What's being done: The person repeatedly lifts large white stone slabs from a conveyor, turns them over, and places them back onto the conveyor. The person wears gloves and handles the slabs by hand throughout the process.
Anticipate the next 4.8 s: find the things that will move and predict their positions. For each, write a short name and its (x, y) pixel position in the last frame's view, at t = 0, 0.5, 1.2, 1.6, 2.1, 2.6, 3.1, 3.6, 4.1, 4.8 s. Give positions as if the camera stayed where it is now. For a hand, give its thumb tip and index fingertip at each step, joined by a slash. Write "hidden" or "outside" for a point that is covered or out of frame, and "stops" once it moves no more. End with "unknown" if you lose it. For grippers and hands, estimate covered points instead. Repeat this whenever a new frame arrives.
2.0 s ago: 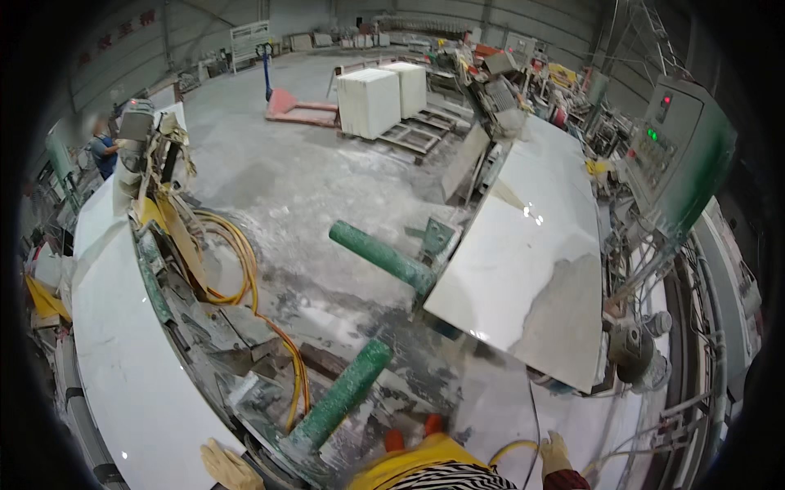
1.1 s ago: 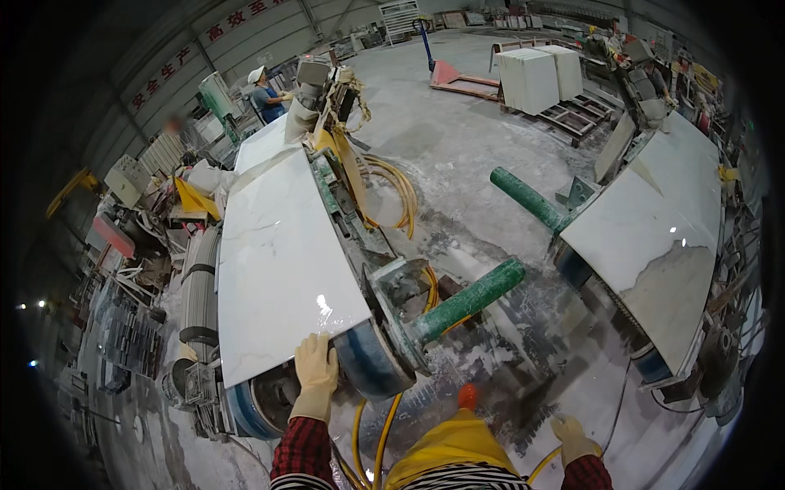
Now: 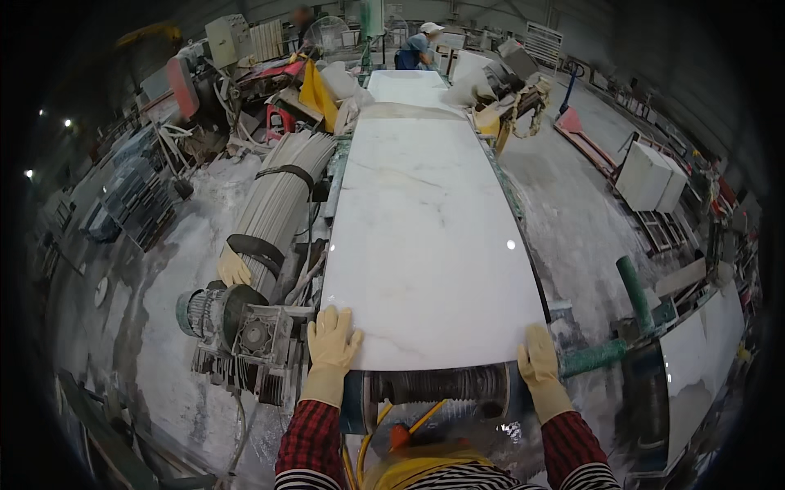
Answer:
white marble slab: (427, 227) (417, 213) (435, 216) (435, 220) (434, 220) (436, 222) (437, 223) stops
left hand: (356, 335)/(345, 312) (353, 318)/(345, 298) (345, 323)/(341, 303) (342, 325)/(338, 306) (340, 328)/(334, 308) (340, 329)/(336, 309) (342, 331)/(336, 312) (341, 333)/(335, 314) stops
right hand: (522, 348)/(531, 328) (514, 312)/(518, 294) (515, 308)/(518, 292) (516, 308)/(520, 294) (516, 310)/(520, 296) (518, 312)/(521, 298) (519, 314)/(521, 300) (519, 316)/(521, 303) stops

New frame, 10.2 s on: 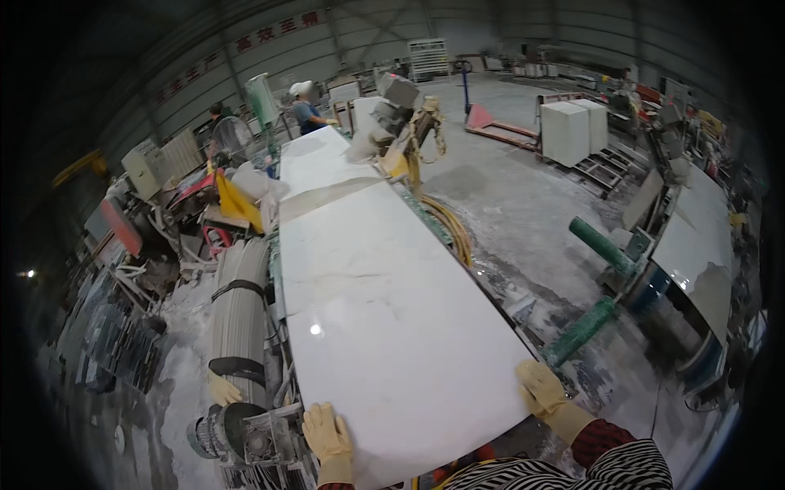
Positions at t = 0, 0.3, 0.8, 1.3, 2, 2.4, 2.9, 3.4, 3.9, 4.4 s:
left hand: (341, 421)/(329, 408) (328, 427)/(314, 413) (331, 425)/(319, 411) (332, 424)/(320, 412) (333, 415)/(321, 403) (334, 418)/(321, 405) (337, 417)/(324, 405) (337, 417)/(325, 407) (342, 419)/(328, 409) (349, 430)/(335, 419)
right hand: (521, 390)/(519, 372) (525, 409)/(526, 391) (528, 404)/(531, 389) (502, 379)/(502, 360) (504, 374)/(502, 358) (506, 375)/(502, 357) (509, 377)/(506, 358) (535, 389)/(536, 370) (543, 389)/(548, 369) (540, 388)/(546, 366)

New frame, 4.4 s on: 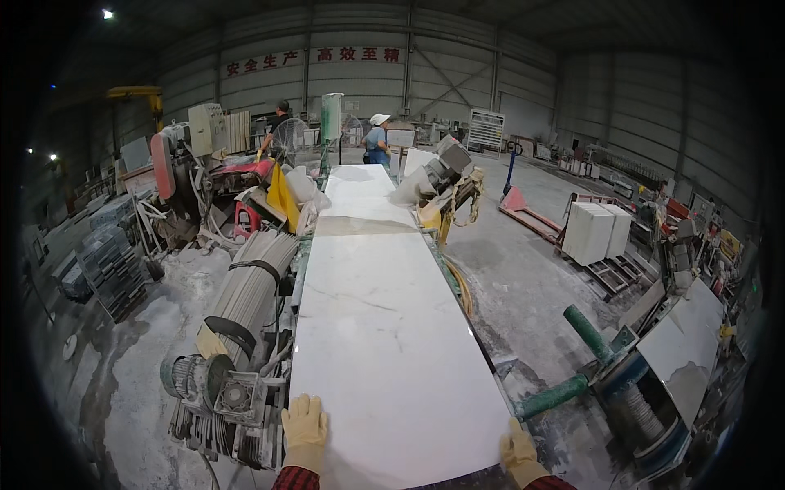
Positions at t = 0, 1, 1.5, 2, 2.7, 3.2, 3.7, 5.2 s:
white marble slab: (383, 333) (385, 346) (381, 342) (380, 343) (382, 346) (382, 347) (383, 349) (385, 355)
left hand: (323, 416)/(314, 402) (316, 469)/(306, 454) (313, 440)/(304, 427) (314, 432)/(304, 417) (313, 435)/(303, 420) (312, 437)/(303, 422) (311, 439)/(302, 425) (311, 447)/(302, 431)
right hand: (503, 436)/(513, 420) (502, 435)/(510, 417) (507, 435)/(513, 420) (507, 434)/(518, 424) (510, 436)/(517, 430) (514, 437)/(516, 434) (514, 439)/(517, 436) (516, 446)/(519, 442)

